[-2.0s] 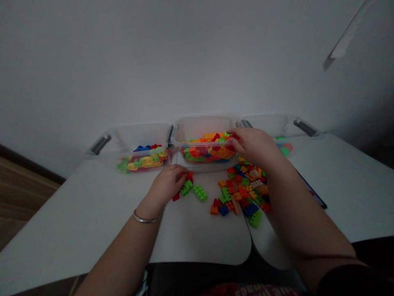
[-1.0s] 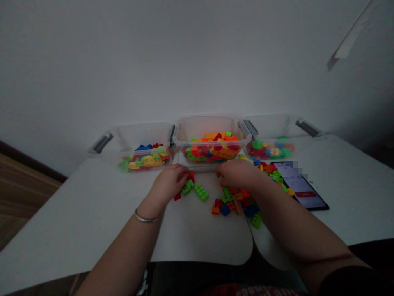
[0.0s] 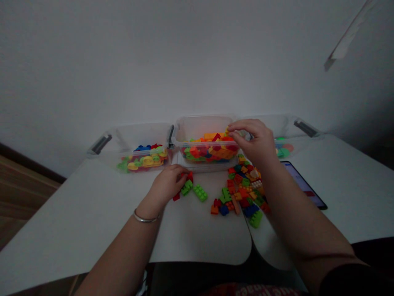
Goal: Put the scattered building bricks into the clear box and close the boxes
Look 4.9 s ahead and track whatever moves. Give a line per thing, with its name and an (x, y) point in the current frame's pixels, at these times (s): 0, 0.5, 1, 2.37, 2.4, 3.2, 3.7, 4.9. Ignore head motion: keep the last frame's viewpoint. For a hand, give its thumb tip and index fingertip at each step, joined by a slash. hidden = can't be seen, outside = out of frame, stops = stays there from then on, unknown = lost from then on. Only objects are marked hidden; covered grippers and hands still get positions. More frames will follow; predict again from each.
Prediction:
small orange brick: (229, 183) (229, 183) (229, 183) (221, 180) (220, 180) (223, 133) hidden hidden
right hand: (229, 133)/(224, 133) (221, 146)/(221, 147) (224, 146)/(219, 145) (223, 177)/(220, 178) (223, 177)/(219, 178) (225, 138)/(227, 141) (220, 142)/(217, 140) (237, 175)/(234, 170)

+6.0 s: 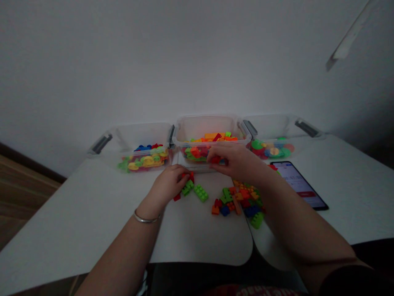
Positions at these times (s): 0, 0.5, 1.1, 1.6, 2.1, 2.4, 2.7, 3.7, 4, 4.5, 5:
long green brick: (201, 193) (201, 193) (201, 193) (201, 193) (199, 190) (199, 188) (206, 176) (206, 147) (206, 148) stops
left hand: (188, 175)/(191, 177) (188, 175)/(191, 176) (188, 175)/(190, 176) (187, 176)/(191, 173) (187, 175)/(191, 173) (187, 175)/(191, 174) (188, 175)/(191, 174) (187, 176)/(191, 174) (187, 176)/(190, 174) (187, 176)/(190, 174) (180, 173)/(184, 170)
right hand: (212, 162)/(208, 164) (210, 155)/(204, 135) (210, 156)/(205, 135) (204, 175)/(198, 176) (199, 203)/(195, 184) (204, 194)/(195, 184) (208, 181)/(198, 172) (209, 150)/(202, 133) (212, 150)/(201, 133) (209, 152)/(201, 135) (201, 171)/(194, 172)

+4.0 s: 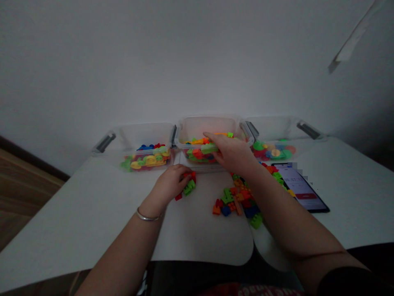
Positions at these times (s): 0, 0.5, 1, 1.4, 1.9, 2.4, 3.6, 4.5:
right hand: (215, 151)/(204, 134) (212, 153)/(204, 135) (204, 171)/(196, 172) (201, 179)/(193, 179) (202, 178)/(200, 179) (201, 181)/(198, 179) (226, 138)/(220, 138) (204, 175)/(204, 176)

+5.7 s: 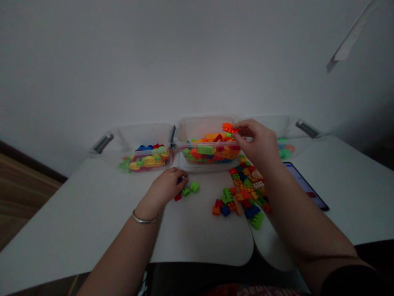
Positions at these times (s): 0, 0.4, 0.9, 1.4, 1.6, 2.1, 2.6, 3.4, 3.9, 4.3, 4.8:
bright orange brick: (228, 128) (221, 136) hidden hidden hidden hidden hidden hidden hidden hidden hidden
small blue brick: (180, 179) (182, 179) (184, 179) (193, 171) (194, 170) (196, 171) (230, 129) hidden hidden hidden hidden
small green brick: (195, 187) (195, 187) (195, 187) (195, 187) (195, 187) (195, 187) (195, 187) (195, 187) (198, 188) (200, 187) (224, 141)
small green brick: (186, 192) (186, 192) (186, 192) (186, 192) (186, 192) (186, 192) (186, 192) (186, 192) (189, 188) (191, 185) (194, 185)
small red brick: hidden hidden (181, 188) (181, 188) (181, 188) (181, 188) (181, 188) (181, 188) (184, 183) (185, 181) (188, 182)
small red brick: (178, 197) (178, 197) (178, 197) (178, 197) (178, 197) (178, 197) (178, 197) (178, 197) (181, 187) (181, 185) (184, 186)
left hand: (186, 179)/(189, 180) (187, 179)/(189, 179) (187, 176)/(188, 176) (193, 173)/(190, 165) (195, 174)/(193, 167) (194, 174)/(193, 169) (189, 171)/(191, 171) (184, 197)/(183, 182) (186, 193)/(188, 186) (187, 188)/(190, 182) (190, 187)/(196, 182)
right hand: (233, 134)/(229, 130) (220, 146)/(220, 143) (222, 144)/(215, 135) (197, 173)/(194, 167) (194, 173)/(195, 170) (195, 170)/(197, 168) (231, 133)/(226, 133) (217, 150)/(211, 143) (201, 190)/(193, 189) (204, 187)/(198, 187) (222, 147)/(217, 140)

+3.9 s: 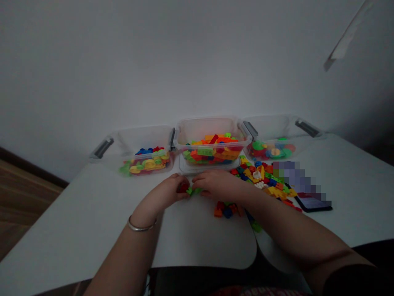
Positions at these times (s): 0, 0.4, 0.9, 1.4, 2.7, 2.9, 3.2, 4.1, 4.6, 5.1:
small green brick: (198, 191) (200, 189) (221, 144) hidden hidden hidden hidden hidden hidden hidden
small green brick: (190, 191) (191, 188) (194, 188) (197, 189) (197, 176) (197, 175) (203, 169) hidden hidden hidden
small red brick: (184, 186) (184, 184) (187, 185) hidden hidden hidden hidden (196, 180) (193, 173) (204, 159)
small red brick: (180, 190) (181, 188) (184, 188) hidden (193, 187) stops
left hand: (187, 195)/(188, 188) (187, 191)/(190, 185) (190, 190)/(196, 185) (194, 191)/(200, 186) (196, 180)/(195, 175) (197, 179)/(197, 174) (197, 178)/(197, 174) (197, 185)/(201, 182) (197, 177)/(193, 165) (197, 179)/(196, 167)
right hand: (201, 192)/(193, 192) (204, 189)/(198, 190) (220, 149)/(215, 142) (224, 141)/(221, 136) (198, 180)/(192, 174) (198, 180)/(193, 173) (204, 170)/(198, 168) (222, 144)/(218, 137) (208, 160)/(196, 158) (195, 178)/(185, 176)

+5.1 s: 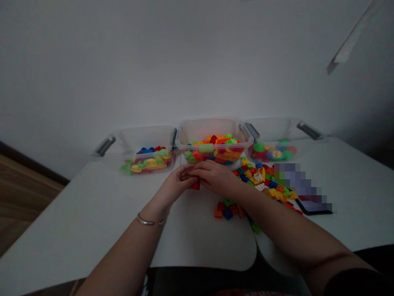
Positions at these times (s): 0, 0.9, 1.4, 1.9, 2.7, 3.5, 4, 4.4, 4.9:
small red brick: (207, 160) (230, 132) hidden hidden hidden hidden hidden hidden hidden
small red brick: (196, 185) (195, 182) (196, 182) (194, 180) (198, 183) (231, 137) hidden hidden hidden
left hand: (200, 179)/(198, 168) (198, 177)/(198, 169) (200, 176)/(198, 171) (199, 173)/(195, 169) (200, 178)/(200, 173) (201, 177)/(202, 174) (199, 177)/(201, 174) (196, 180)/(199, 177) (196, 182)/(200, 179)
right hand: (197, 178)/(187, 176) (234, 139)/(226, 133) (233, 138)/(227, 141) (216, 153)/(212, 152) (197, 185)/(196, 182) (233, 137)/(230, 136) (231, 138)/(226, 134) (211, 187)/(205, 180) (225, 226)/(214, 194)

